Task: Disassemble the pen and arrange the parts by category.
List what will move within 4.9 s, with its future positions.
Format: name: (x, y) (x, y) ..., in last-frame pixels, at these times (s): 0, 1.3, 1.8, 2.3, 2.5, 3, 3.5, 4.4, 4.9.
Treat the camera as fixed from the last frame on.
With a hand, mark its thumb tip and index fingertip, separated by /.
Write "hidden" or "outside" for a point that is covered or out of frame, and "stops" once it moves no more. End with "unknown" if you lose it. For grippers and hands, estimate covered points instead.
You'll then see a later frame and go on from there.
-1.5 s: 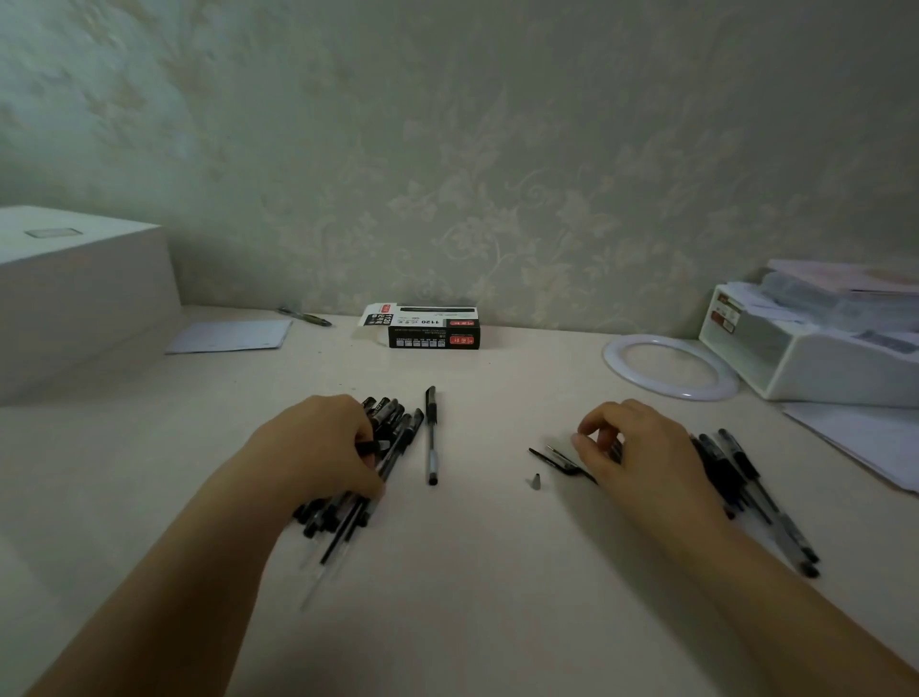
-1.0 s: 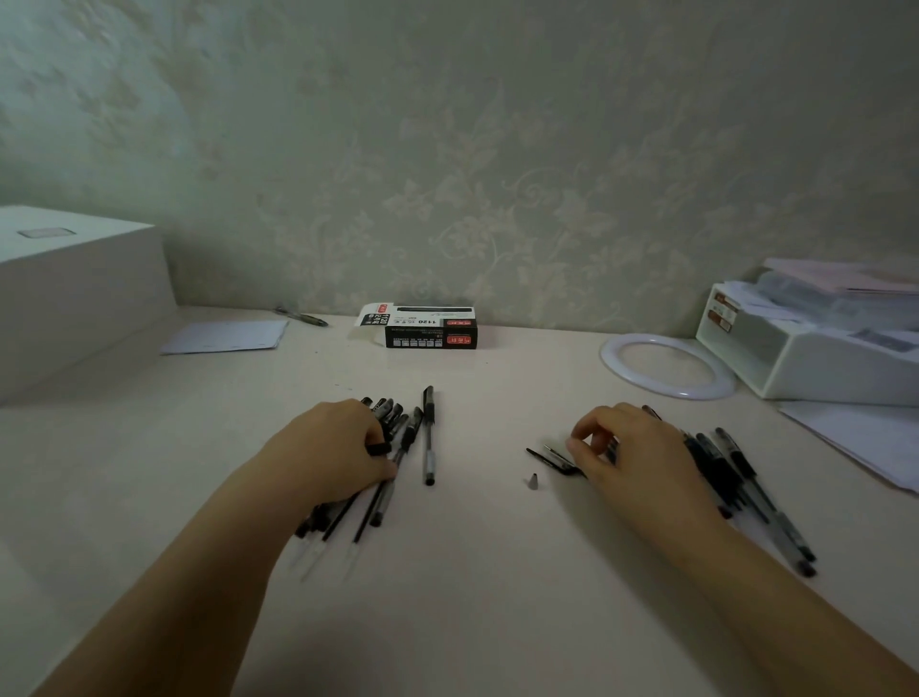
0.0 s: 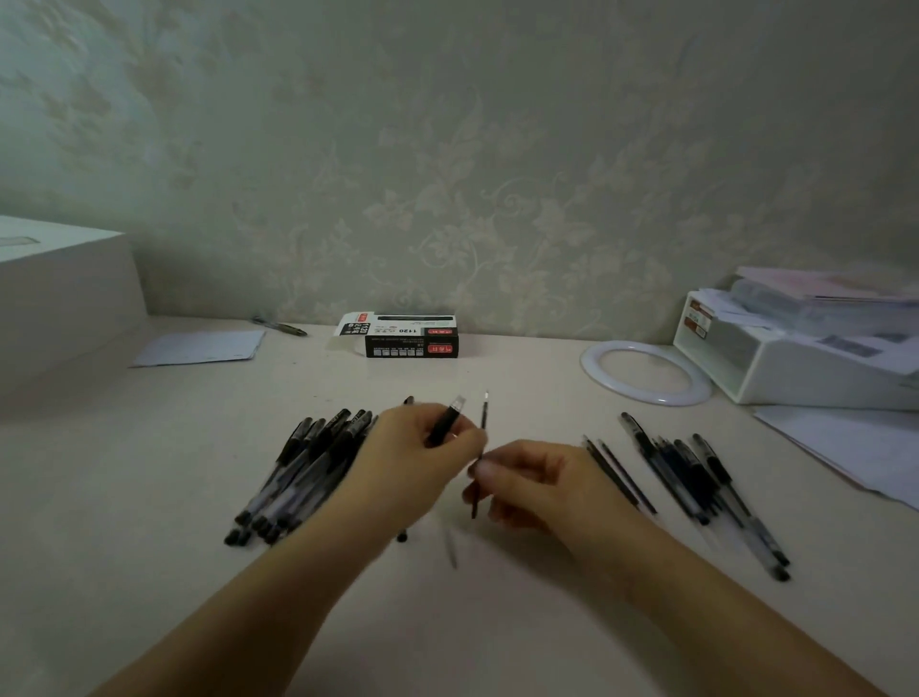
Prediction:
clear pen with black grip: (441, 427) (474, 459) (466, 451) (473, 465) (471, 466) (469, 474) (474, 482) (471, 482) (471, 470)
silver pen tip cone: (513, 493) (513, 493) (507, 488) (524, 452) (513, 455) (510, 462) hidden hidden hidden
thin ink refill: (480, 460) (568, 411) (499, 428) hidden hidden hidden hidden hidden hidden
left hand: (480, 437)/(479, 451) (509, 444)/(520, 457) (496, 429)/(502, 415) (502, 452)/(515, 458) (499, 450)/(507, 458) (505, 464)/(510, 466) (510, 479)/(506, 483) (513, 481)/(506, 482) (517, 472)/(507, 475)
right hand: (476, 473)/(467, 479) (565, 399)/(544, 416) (498, 479)/(502, 460) (528, 442)/(526, 440) (520, 450)/(515, 446) (516, 466)/(512, 454) (508, 453)/(515, 498) (509, 448)/(515, 488) (508, 441)/(530, 497)

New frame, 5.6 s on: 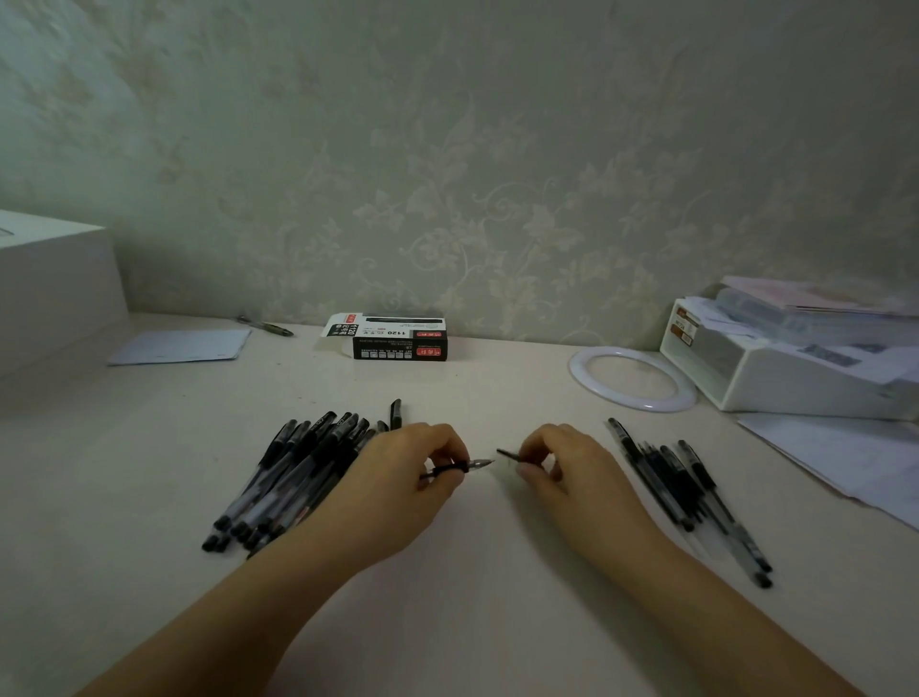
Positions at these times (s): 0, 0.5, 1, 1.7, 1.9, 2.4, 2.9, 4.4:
clear pen with black grip: (439, 470) (444, 474) (456, 475) (417, 460) (414, 465) (395, 482) hidden hidden
clear pen with black grip: (649, 474) (649, 474) (649, 474) (649, 474) (649, 474) (649, 474) (646, 471) (502, 444)
black pen cap: (517, 457) (490, 467) (487, 474) (431, 441) (424, 452) (402, 446) hidden hidden
black pen cap: (620, 434) (620, 434) (620, 434) (620, 434) (620, 434) (620, 434) (624, 434) (555, 412)
left hand: (463, 466)/(473, 465) (476, 474)/(479, 467) (484, 471)/(486, 473) (428, 446)/(417, 451) (423, 446)/(409, 448) (408, 444)/(395, 428) (454, 449)/(447, 452) (502, 447)/(504, 455)
right hand: (519, 464)/(515, 465) (495, 468)/(486, 470) (495, 475)/(491, 474) (497, 454)/(500, 423) (493, 459)/(494, 430) (499, 465)/(495, 444) (632, 432)/(648, 433) (515, 421)/(503, 435)

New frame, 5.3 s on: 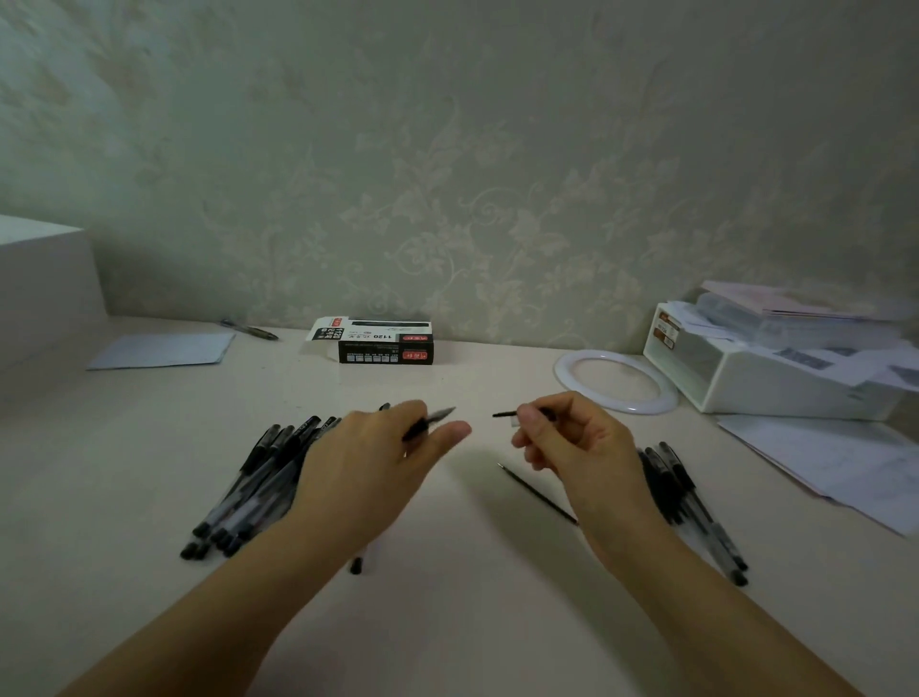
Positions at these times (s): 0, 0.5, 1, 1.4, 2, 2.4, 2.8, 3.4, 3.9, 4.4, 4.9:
clear pen with black grip: (414, 430) (434, 452) (443, 469) (445, 467) (446, 469) (449, 460) (438, 453) (443, 455) (439, 454) (330, 439) (310, 461)
black pen cap: (526, 414) (488, 492) stops
silver pen tip cone: (444, 412) (463, 442) (469, 448) (474, 453) (482, 460) (506, 442) (532, 422) (484, 503) stops
thin ink refill: hidden hidden hidden hidden hidden (488, 449) (480, 438) (486, 435) (586, 430) (554, 463) hidden
left hand: (464, 428)/(401, 453) (455, 446)/(445, 453) (478, 464)/(474, 479) (477, 463)/(478, 471) (477, 465)/(477, 475) (476, 455)/(487, 452) (457, 446)/(472, 445) (463, 444)/(477, 442) (464, 450)/(463, 437) (356, 439)/(336, 449) (326, 493)/(313, 474)
right hand: (519, 415)/(517, 423) (479, 494)/(486, 487) (479, 462)/(478, 469) (482, 449)/(481, 464) (478, 462)/(476, 447) (499, 439)/(498, 441) (525, 417)/(531, 429) (486, 445)/(484, 455) (596, 390)/(575, 401) (546, 461)/(560, 471) (540, 445)/(550, 457)

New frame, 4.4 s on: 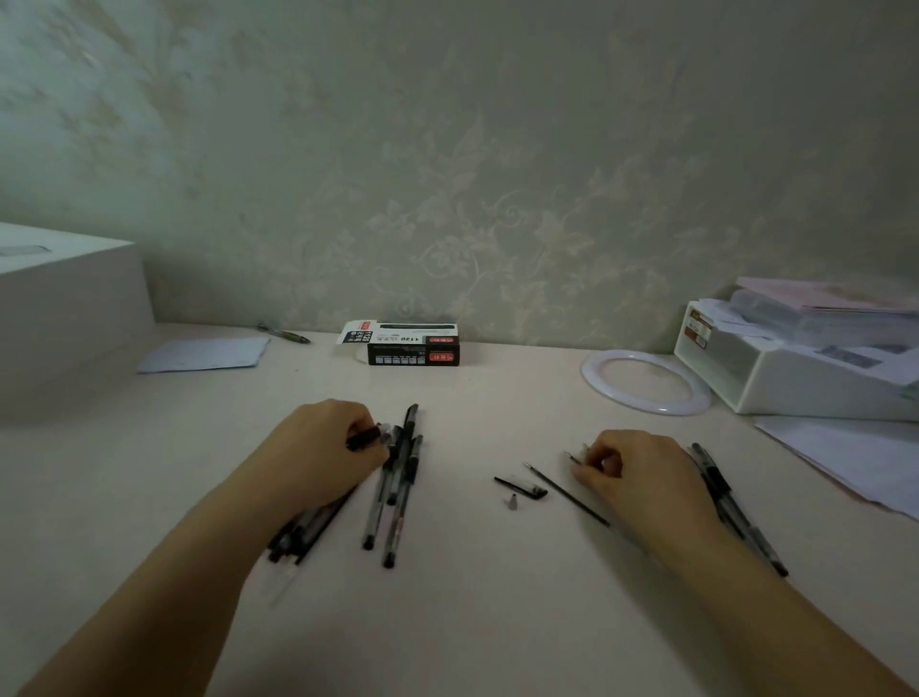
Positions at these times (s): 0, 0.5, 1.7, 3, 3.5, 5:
clear pen with black grip: (362, 438) (348, 459) (412, 426) (469, 472) (459, 464) (468, 479)
silver pen tip cone: (513, 503) (513, 503) (513, 503) (513, 503) (513, 503) (506, 473)
thin ink refill: (324, 529) (316, 537) (447, 478) (532, 438) (496, 441) hidden
left hand: (386, 439)/(367, 448) (358, 490)/(346, 472) (457, 439)/(448, 456) (509, 457)/(520, 473) (495, 444)/(505, 443) (504, 474)/(509, 469)
right hand: (573, 461)/(588, 472) (567, 446)/(577, 457) (495, 456)/(493, 465) (518, 437)/(509, 449) (505, 485)/(511, 477) (504, 465)/(507, 473)

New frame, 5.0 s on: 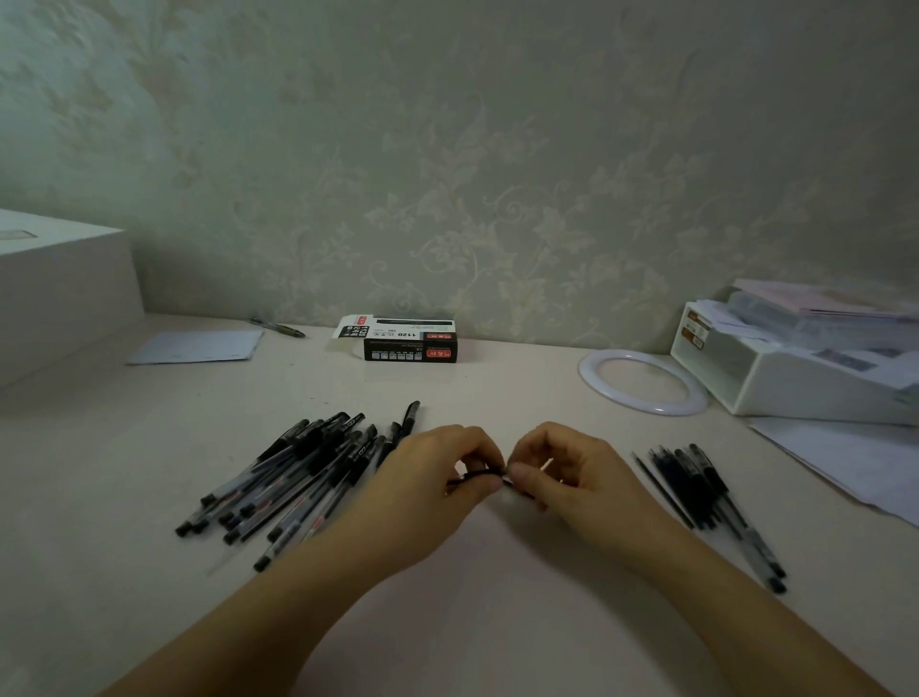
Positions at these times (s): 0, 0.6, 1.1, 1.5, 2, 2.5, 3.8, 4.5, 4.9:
clear pen with black grip: (468, 477) (469, 475) (470, 475) (469, 474) (455, 457) (449, 474) (437, 460) (434, 479) (429, 498)
clear pen with black grip: (738, 510) (738, 510) (738, 510) (738, 510) (738, 510) (738, 510) hidden (702, 454) (498, 452)
black pen cap: (518, 489) (518, 489) (518, 489) (518, 489) (518, 489) (507, 470) (459, 438) (449, 453) hidden
black pen cap: (702, 463) (702, 463) (702, 463) (702, 463) (702, 463) (702, 463) hidden (679, 390) (541, 444)
silver pen tip cone: (507, 471) (508, 468) (505, 460) (502, 454) (499, 447) hidden hidden hidden hidden
left hand: (506, 472)/(510, 467) (506, 469)/(509, 468) (508, 469)/(513, 470) (504, 465)/(518, 463) (481, 451)/(488, 448) (481, 470)/(489, 469) (449, 443)/(442, 454) (462, 439)/(453, 438) (515, 450)/(506, 457)
right hand: (505, 464)/(508, 471) (509, 465)/(514, 476) (508, 466)/(508, 476) (515, 457)/(520, 476) (515, 461)/(524, 476) (520, 470)/(516, 464) (662, 426)/(678, 425) (675, 402)/(679, 421) (519, 449)/(513, 450)

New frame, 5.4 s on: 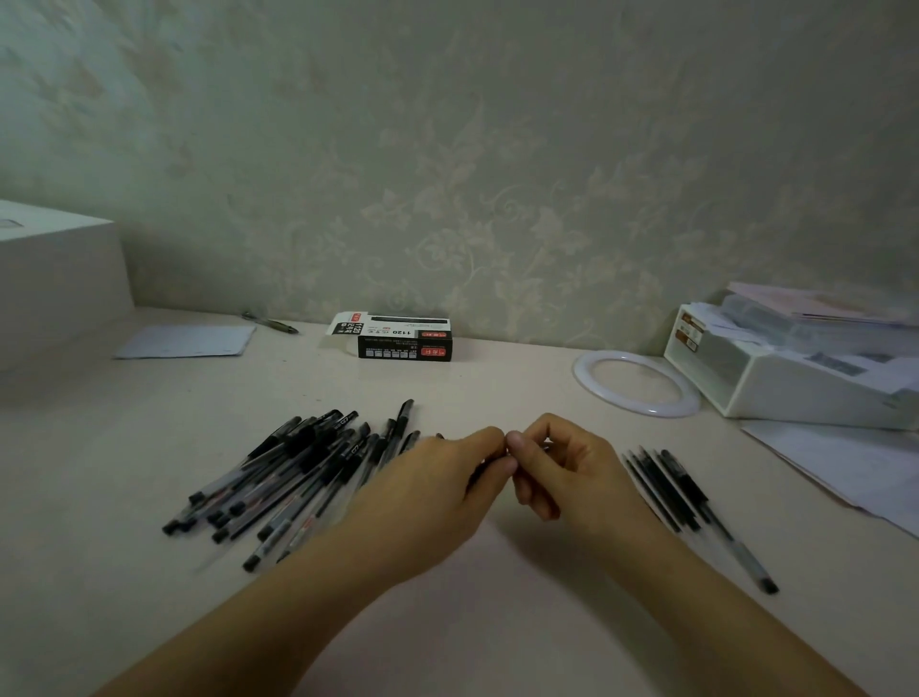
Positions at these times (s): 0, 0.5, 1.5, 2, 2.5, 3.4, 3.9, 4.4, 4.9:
clear pen with black grip: (414, 526) (405, 559) stops
clear pen with black grip: (485, 461) (458, 439) (475, 467) (476, 473) (474, 466) (470, 460) (472, 456) (474, 455) (453, 451)
black pen cap: (544, 438) (551, 432) (521, 514) stops
silver pen tip cone: hidden (484, 420) (506, 447) (517, 461) (509, 457) (520, 476) (525, 485) stops
thin ink refill: hidden hidden hidden hidden hidden (503, 447) (502, 444) (599, 409) (575, 465)
left hand: (514, 461)/(493, 485) (489, 433)/(465, 437) (502, 463)/(504, 479) (507, 478)/(488, 473) (498, 458)/(497, 481) (492, 453)/(512, 441) (492, 453)/(520, 433) (493, 452)/(513, 428) (475, 448)/(485, 424)
right hand: (510, 434)/(511, 467) (538, 434)/(541, 433) (507, 461)/(503, 474) (506, 469)/(500, 451) (506, 454)/(505, 446) (523, 468)/(512, 469) (518, 447)/(510, 445) (622, 385)/(606, 392) (569, 461)/(575, 467)

